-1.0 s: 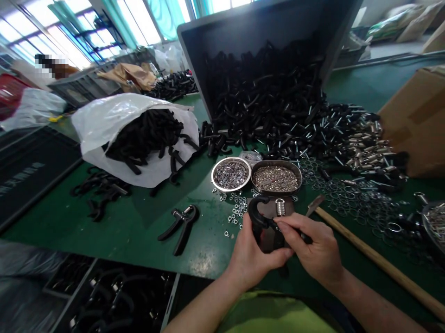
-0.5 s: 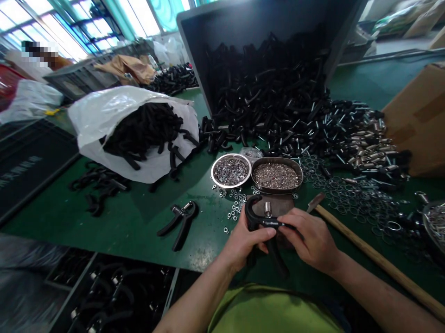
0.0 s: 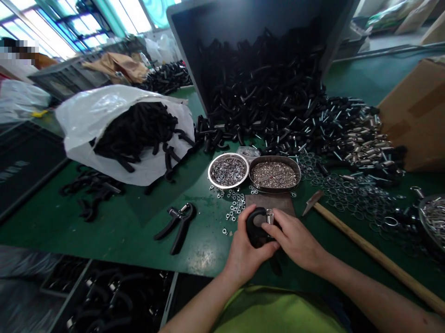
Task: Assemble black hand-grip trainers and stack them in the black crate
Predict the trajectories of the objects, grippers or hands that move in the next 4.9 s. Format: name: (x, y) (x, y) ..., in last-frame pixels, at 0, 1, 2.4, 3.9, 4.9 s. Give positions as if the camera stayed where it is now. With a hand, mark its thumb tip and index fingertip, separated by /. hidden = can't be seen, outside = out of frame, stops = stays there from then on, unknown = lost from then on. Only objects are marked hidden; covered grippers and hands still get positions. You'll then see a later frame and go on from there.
left hand: (275, 244)/(253, 207) (229, 174)/(228, 175) (261, 223)/(263, 220) (266, 239)/(265, 228) (246, 153)/(243, 150)
right hand: (264, 222)/(268, 228) (228, 168)/(231, 169) (301, 216)/(300, 206) (309, 192)/(304, 184) (258, 154)/(257, 154)

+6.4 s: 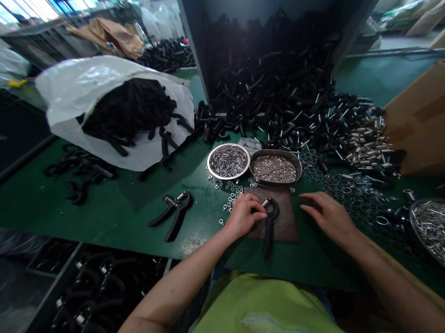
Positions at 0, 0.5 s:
wooden-handled hammer: (363, 240) (366, 249)
right hand: (303, 207)/(300, 198) (337, 224)/(332, 215)

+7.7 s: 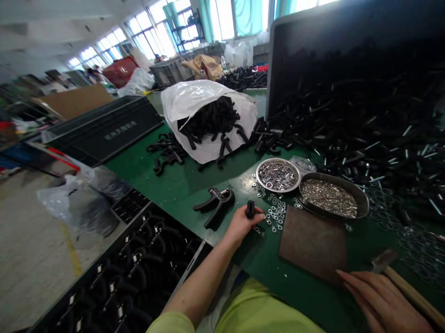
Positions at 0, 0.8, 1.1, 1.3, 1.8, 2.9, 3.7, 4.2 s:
black grip handle with socket: (250, 212) (265, 223) (264, 219) (282, 231) (313, 253) (313, 262) (318, 271) (330, 264)
steel coil spring: hidden hidden hidden outside (364, 273) (334, 262) (332, 246) hidden
left hand: (267, 216)/(263, 214) (269, 222)/(274, 219) (287, 224)/(280, 219) (307, 237)/(297, 228) (349, 263)/(338, 250) (345, 278)/(335, 271) (329, 246)/(333, 267) (351, 263)/(340, 273)
right hand: (356, 298)/(340, 276) outside outside outside (365, 284)/(364, 275) (332, 261)/(320, 253) (382, 236)/(378, 237) (344, 261)/(329, 254)

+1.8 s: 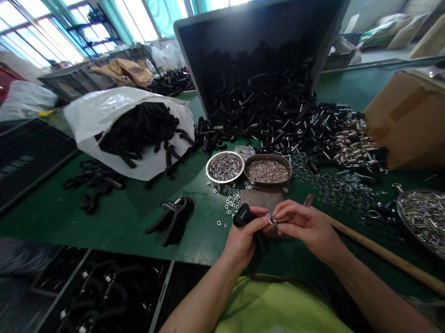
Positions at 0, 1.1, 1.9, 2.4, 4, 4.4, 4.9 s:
black grip handle with socket: (248, 222) (254, 229) (259, 235) (266, 224) (241, 239) (252, 236) (250, 229)
steel coil spring: (277, 219) (263, 221) (265, 210) hidden (231, 211) (245, 208) (241, 203)
left hand: (270, 217)/(264, 211) (274, 229)/(270, 228) (260, 211)/(270, 225) (275, 217)/(276, 227) (237, 215)/(239, 221) (248, 215)/(250, 220) (243, 209)/(247, 214)
right hand: (278, 227)/(277, 221) (262, 222)/(252, 220) (293, 187)/(293, 189) (273, 217)/(265, 217) (337, 160)/(338, 161) (323, 159)/(325, 157) (316, 149)/(317, 143)

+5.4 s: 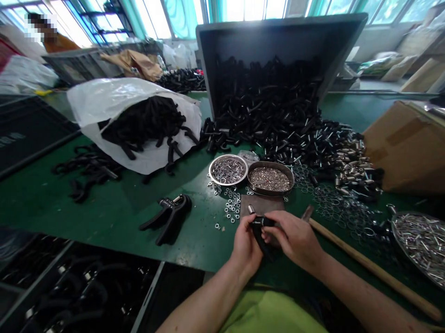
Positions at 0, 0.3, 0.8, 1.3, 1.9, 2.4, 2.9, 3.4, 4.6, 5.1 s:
black grip handle with socket: (261, 239) (255, 237) (252, 227) (249, 222) (256, 229) (255, 228) (258, 229) (258, 228) (253, 232) (257, 230)
steel coil spring: (251, 210) (244, 210) (243, 207) (253, 207) (263, 215) (263, 215) (264, 215) (264, 214) (256, 202) (262, 203)
black adjustment knob with screw: (267, 222) (262, 221) (260, 222) (255, 224) (260, 232) (260, 229) (261, 230) (261, 231) (246, 210) (251, 210)
left hand: (254, 215)/(259, 220) (250, 217)/(253, 221) (251, 216)/(248, 213) (259, 232)/(250, 214) (265, 242)/(256, 218) (263, 241)/(255, 221) (262, 242)/(260, 213) (263, 243)/(261, 215) (243, 205)/(254, 211) (248, 205)/(260, 210)
right hand: (269, 225)/(264, 220) (264, 226)/(260, 219) (261, 216)/(259, 215) (251, 189)/(252, 194) (226, 168)/(228, 170) (258, 213)/(261, 216) (260, 199)/(260, 200) (241, 158)/(243, 156) (263, 212)/(264, 215) (268, 213)/(268, 215)

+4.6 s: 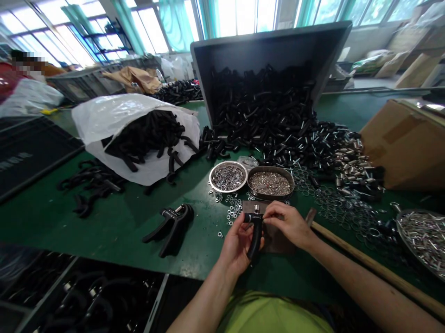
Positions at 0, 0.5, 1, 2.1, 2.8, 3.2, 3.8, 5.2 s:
wooden-handled hammer: (366, 260) (366, 260) (366, 260) (346, 252) (368, 263) (337, 240) stops
black grip handle with socket: (255, 240) (260, 237) (260, 237) (268, 233) (267, 231) (273, 225) (287, 239) (288, 265)
steel coil spring: (257, 209) (263, 209) (269, 212) (279, 223) (276, 220) (278, 205) (276, 212) (277, 227)
black adjustment knob with screw: (248, 217) (253, 217) (261, 221) (273, 238) (272, 236) hidden hidden (295, 246)
black hooked grip handle: hidden hidden hidden hidden hidden hidden (172, 155) (264, 235)
left hand: (244, 213)/(256, 217) (249, 212)/(262, 217) (258, 218)/(266, 219) (276, 251)/(267, 226) (277, 246)/(265, 224) (270, 230)/(267, 211) (180, 165)/(182, 163) (292, 256)/(281, 242)
right hand: (265, 218)/(265, 221) (270, 219)/(269, 222) (274, 222)/(268, 216) (319, 237)/(306, 226) (327, 236)/(322, 221) (281, 221)/(276, 214) (281, 219)/(278, 220) (286, 243)/(279, 240)

